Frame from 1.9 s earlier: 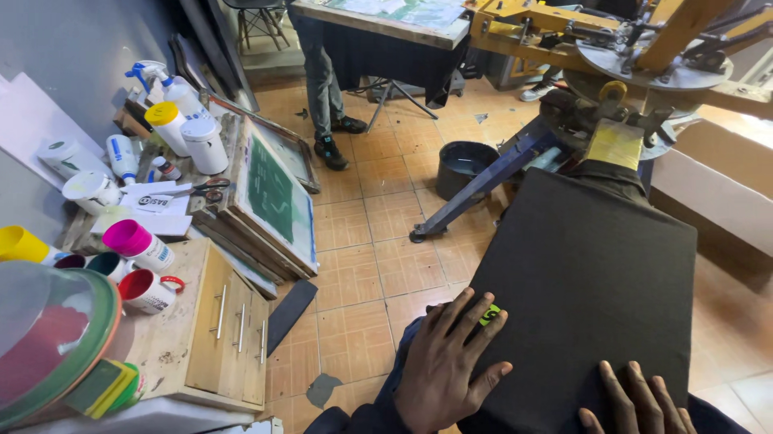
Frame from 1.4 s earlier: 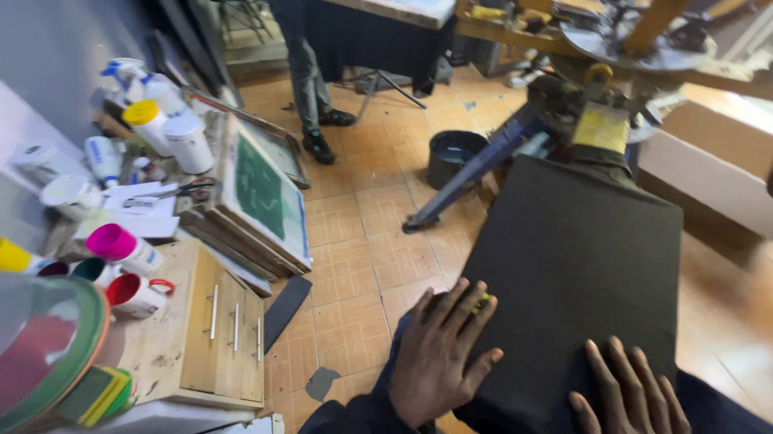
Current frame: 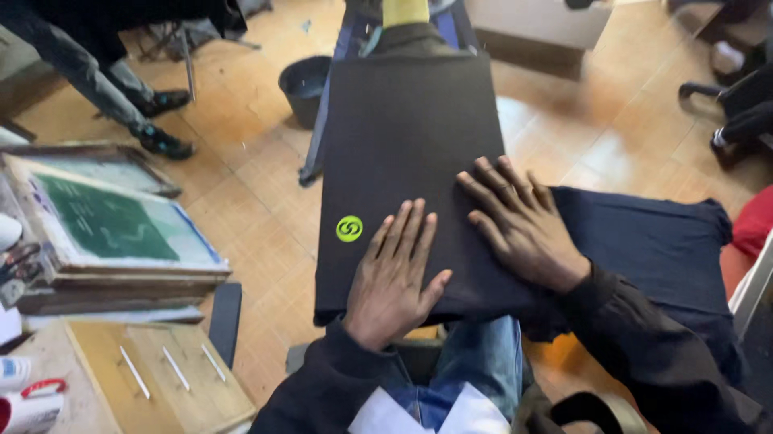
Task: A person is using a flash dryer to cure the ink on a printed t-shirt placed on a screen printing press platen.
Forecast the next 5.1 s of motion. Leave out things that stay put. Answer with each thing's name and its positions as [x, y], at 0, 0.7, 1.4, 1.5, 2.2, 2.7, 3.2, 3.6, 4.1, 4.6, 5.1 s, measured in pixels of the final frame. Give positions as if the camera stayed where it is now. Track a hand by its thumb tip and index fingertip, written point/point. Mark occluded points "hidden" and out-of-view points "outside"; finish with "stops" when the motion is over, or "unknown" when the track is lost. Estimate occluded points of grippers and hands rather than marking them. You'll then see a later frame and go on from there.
black t-shirt with green logo on platen: [413, 175] [286, 44] stops
black t-shirt with green logo on platen: hidden [680, 125] [680, 125] [680, 125] [442, 184] [439, 185] [454, 181] [458, 185] [451, 175] [459, 178] [459, 178]
left hand: [452, 273]/[433, 217] [344, 329]/[355, 316] [548, 326]/[545, 282] [587, 334]/[579, 273] [503, 327]/[483, 253] [429, 235]/[413, 185] [427, 133]/[431, 105] [402, 72]/[395, 48] [446, 245]/[422, 190] [441, 280]/[411, 224] [441, 280]/[407, 220]
right hand: [472, 220]/[462, 177] [490, 294]/[484, 288] [588, 272]/[577, 260] [605, 260]/[588, 244] [509, 216]/[504, 168] [451, 166]/[439, 128] [437, 128]/[426, 92] [469, 50]/[484, 22] [468, 223]/[455, 178] [484, 261]/[468, 209] [493, 246]/[484, 197]

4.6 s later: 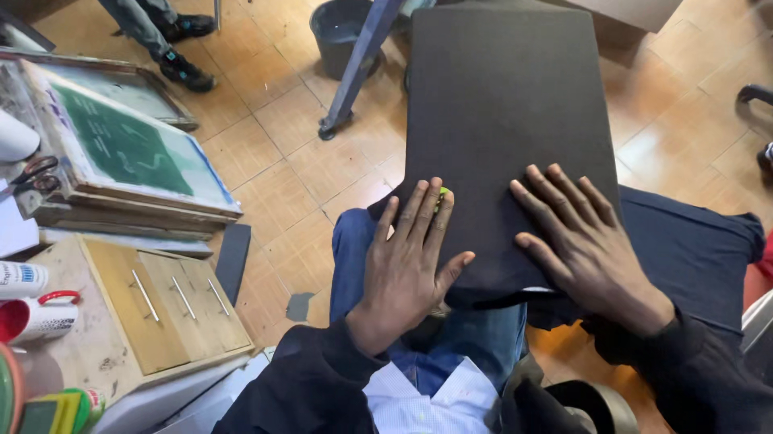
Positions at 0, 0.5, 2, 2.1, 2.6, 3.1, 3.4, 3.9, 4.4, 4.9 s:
black t-shirt with green logo on platen: [510, 145] [510, 145] [552, 145] [561, 141] [395, 111] outside stops
black t-shirt with green logo on platen: outside outside outside outside outside outside outside [596, 147] [492, 161] [497, 150]
left hand: [473, 254]/[450, 190] [474, 254]/[448, 186] [478, 281]/[501, 245] [497, 301]/[497, 243] [354, 275]/[341, 215] [426, 259]/[425, 259] [471, 268]/[466, 267] [592, 331]/[583, 242] [505, 313]/[495, 229] [475, 274]/[429, 195]
right hand: [521, 241]/[515, 183] [533, 226]/[534, 172] [491, 313]/[501, 221] [485, 312]/[497, 220] [441, 302]/[436, 227] [537, 276]/[534, 244] [598, 267]/[596, 239] [597, 254]/[607, 197] [562, 231]/[575, 170] [525, 248]/[528, 188]

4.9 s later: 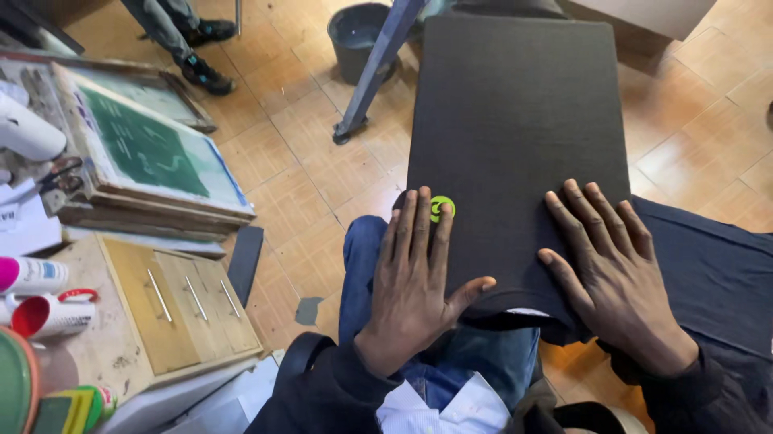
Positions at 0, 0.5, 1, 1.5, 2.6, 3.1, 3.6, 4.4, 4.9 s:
black t-shirt with green logo on platen: [519, 157] [520, 153] [520, 153] [520, 153] [518, 158] [517, 163] [336, 154] outside outside
black t-shirt with green and white logo on platen: hidden hidden hidden hidden outside outside outside outside [612, 159]
left hand: [494, 282]/[448, 201] [493, 260]/[449, 173] [491, 273]/[435, 182] [509, 265]/[504, 189] [490, 250]/[471, 179] [417, 230]/[412, 176] [426, 318]/[435, 303] [493, 335]/[489, 328] [610, 348]/[609, 270]
right hand: [545, 257]/[551, 197] [539, 254]/[546, 193] [540, 253]/[548, 195] [529, 263]/[515, 203] [526, 262]/[526, 199] [576, 250]/[579, 200] [464, 320]/[447, 284] [556, 304]/[542, 290] [647, 259]/[674, 198]

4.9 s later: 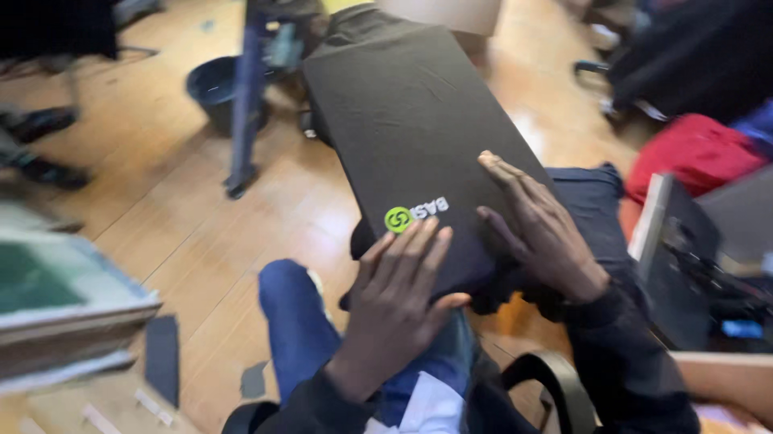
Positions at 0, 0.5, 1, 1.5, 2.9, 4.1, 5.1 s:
black t-shirt with green and white logo on platen: [423, 145] [358, 167] [355, 173] [355, 173] [355, 173] [353, 181] [113, 198]
left hand: [470, 295]/[450, 233] [415, 282]/[376, 213] [385, 278]/[326, 216] [365, 271]/[288, 215] [369, 268]/[361, 221] [380, 273]/[372, 223] [200, 315]/[199, 302]
right hand: [483, 214]/[481, 161] [410, 233]/[399, 180] [410, 230]/[398, 180] [407, 223]/[391, 175] [389, 237]/[355, 204] [425, 208]/[436, 147] [369, 322]/[345, 280]

